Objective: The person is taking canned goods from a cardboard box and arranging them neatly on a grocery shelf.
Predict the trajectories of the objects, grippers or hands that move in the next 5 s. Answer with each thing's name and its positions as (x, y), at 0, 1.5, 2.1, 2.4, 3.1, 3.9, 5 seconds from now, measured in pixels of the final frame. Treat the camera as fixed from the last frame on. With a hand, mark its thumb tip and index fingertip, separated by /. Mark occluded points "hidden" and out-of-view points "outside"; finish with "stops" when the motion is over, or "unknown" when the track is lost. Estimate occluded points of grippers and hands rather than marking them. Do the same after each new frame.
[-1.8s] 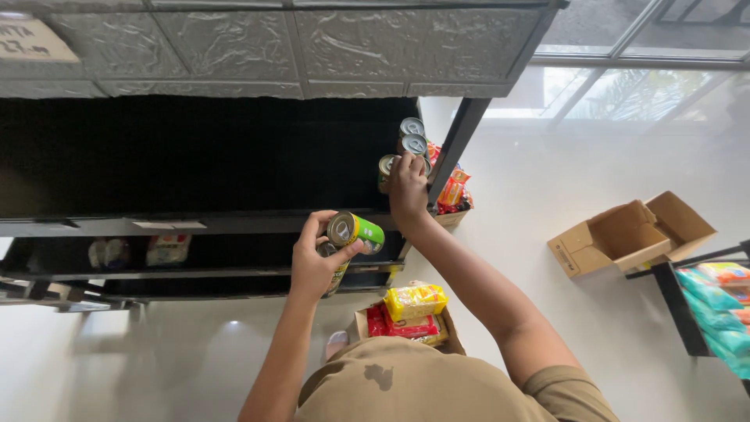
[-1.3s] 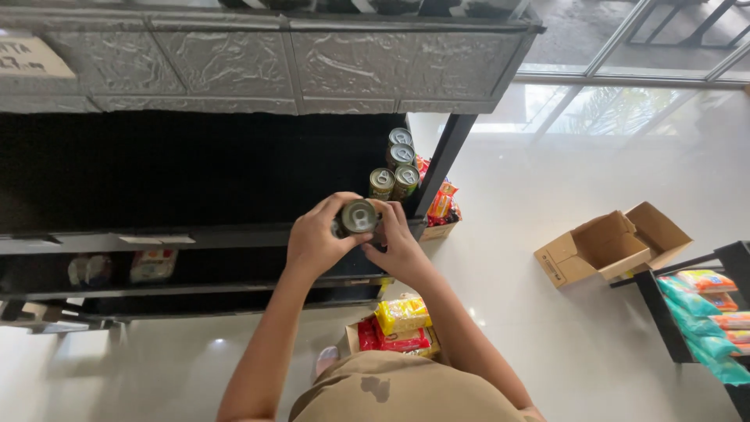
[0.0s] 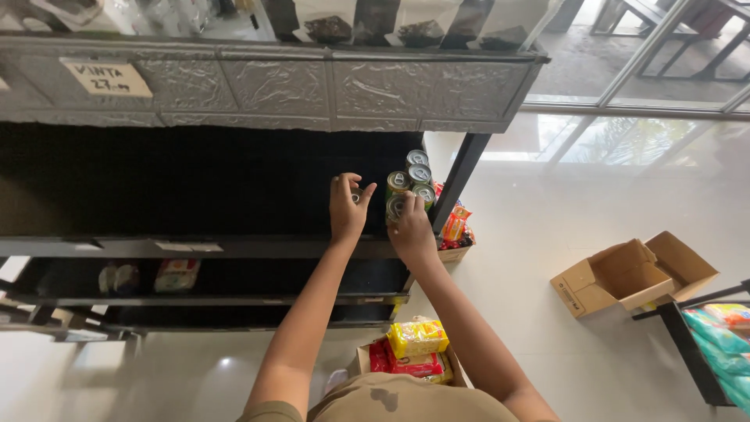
green-label pull-tab can: (416, 159) (416, 159) (416, 159) (403, 141) (409, 141) (409, 141) hidden
green-label pull-tab can: (420, 176) (420, 176) (420, 176) (402, 155) (410, 155) (410, 155) hidden
green-label pull-tab can: (423, 197) (421, 196) (410, 184) (407, 181) (411, 176) (417, 191) hidden
green-label pull-tab can: (397, 184) (397, 184) (397, 184) (377, 153) (387, 143) (387, 143) hidden
green and yellow tuna can: (355, 195) (398, 199) (387, 188) (387, 195) (388, 176) (394, 191) hidden
green and yellow tuna can: (396, 209) (391, 174) (391, 174) (387, 171) (388, 159) (388, 159) hidden
left hand: (376, 186)/(357, 179) (406, 210)/(386, 190) (389, 203)/(367, 173) (379, 185)/(374, 177) (379, 179)/(376, 172) (366, 374)/(353, 363) outside
right hand: (391, 222)/(408, 191) (400, 239)/(403, 219) (398, 210)/(404, 203) (394, 218)/(398, 207) (379, 204)/(377, 190) (372, 374)/(361, 371) outside

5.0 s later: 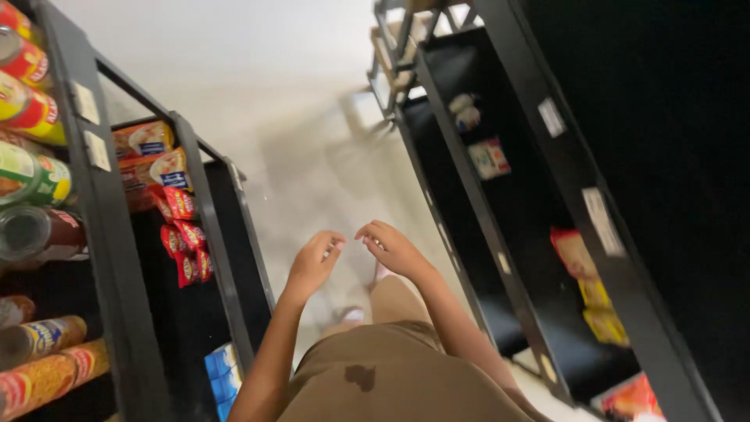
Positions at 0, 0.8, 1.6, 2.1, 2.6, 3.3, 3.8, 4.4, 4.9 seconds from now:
left hand: (341, 245)/(342, 241) (336, 45)/(337, 42) outside outside outside outside outside outside outside
right hand: (366, 242)/(359, 240) (354, 34)/(347, 36) outside outside outside outside outside outside outside

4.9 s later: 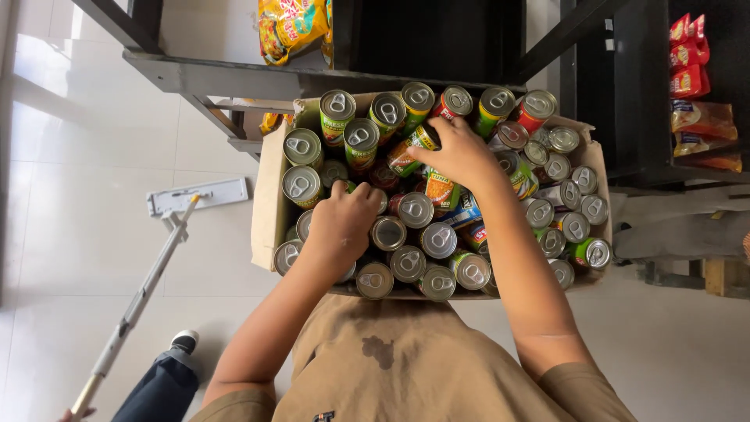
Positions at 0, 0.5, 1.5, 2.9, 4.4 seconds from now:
green and orange Fresca tuna can: (349, 191) (392, 169) outside outside outside
green and orange Fresca tuna can: (412, 150) (424, 149) outside outside outside
green and orange Fresca tuna can: (443, 188) (444, 199) (715, 393) outside outside
left hand: (359, 221)/(372, 202) (348, 207)/(346, 182) (692, 306)/(668, 252) outside outside
right hand: (412, 150)/(437, 122) (416, 159)/(430, 122) outside outside outside

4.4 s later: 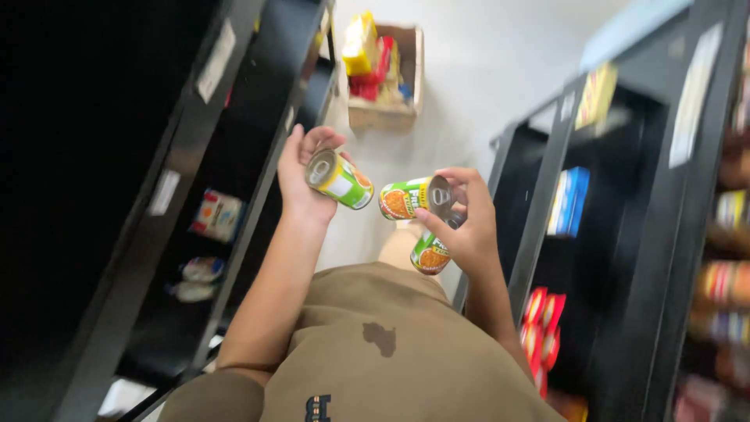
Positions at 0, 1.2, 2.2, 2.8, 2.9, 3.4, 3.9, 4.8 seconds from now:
green and orange Fresca tuna can: (340, 179) outside outside stops
green and orange Fresca tuna can: (414, 197) outside outside outside outside outside outside outside
green and orange Fresca tuna can: (435, 247) outside outside outside outside outside outside outside
left hand: (299, 130)/(327, 135) outside outside outside outside outside outside outside
right hand: (416, 215)/(438, 178) outside outside outside outside outside outside outside

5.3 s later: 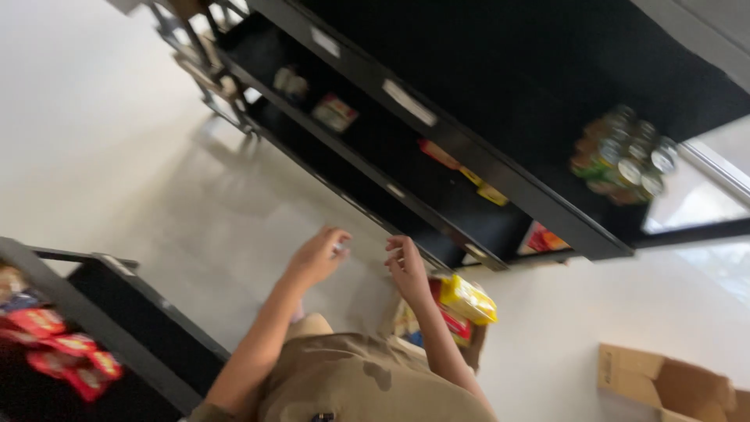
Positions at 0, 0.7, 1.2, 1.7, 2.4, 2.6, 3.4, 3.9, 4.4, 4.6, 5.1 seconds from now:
left hand: (346, 251)/(346, 239) (160, 177)/(163, 172) (72, 24)/(74, 21) outside outside outside outside outside outside outside outside
right hand: (393, 261)/(389, 241) (210, 151)/(203, 142) (139, 14)/(131, 13) outside outside outside outside outside outside outside outside

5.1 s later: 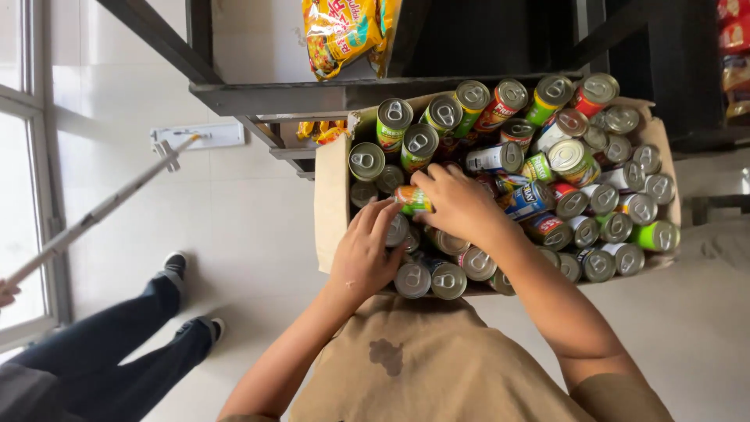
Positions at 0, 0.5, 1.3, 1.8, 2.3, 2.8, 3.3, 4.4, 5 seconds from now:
bunch of green Fresca tuna cans: (405, 211) (428, 208) (415, 213) (404, 227) (398, 216) (387, 215) (521, 316) outside outside
bunch of green sardine cans: (417, 130) (417, 130) (409, 132) (399, 132) (409, 132) (547, 267) (572, 369) outside outside
left hand: (404, 244)/(399, 202) (422, 236)/(413, 199) (430, 236)/(418, 193) (411, 254)/(410, 211) (416, 243)/(396, 203) (371, 221)/(373, 181) (508, 300)/(522, 265) outside outside
right hand: (420, 217)/(416, 179) (439, 219)/(433, 179) (407, 170)/(379, 118) (403, 174)/(367, 141) (410, 169)/(390, 142) (548, 289)/(618, 266) (565, 385)/(636, 390) outside outside

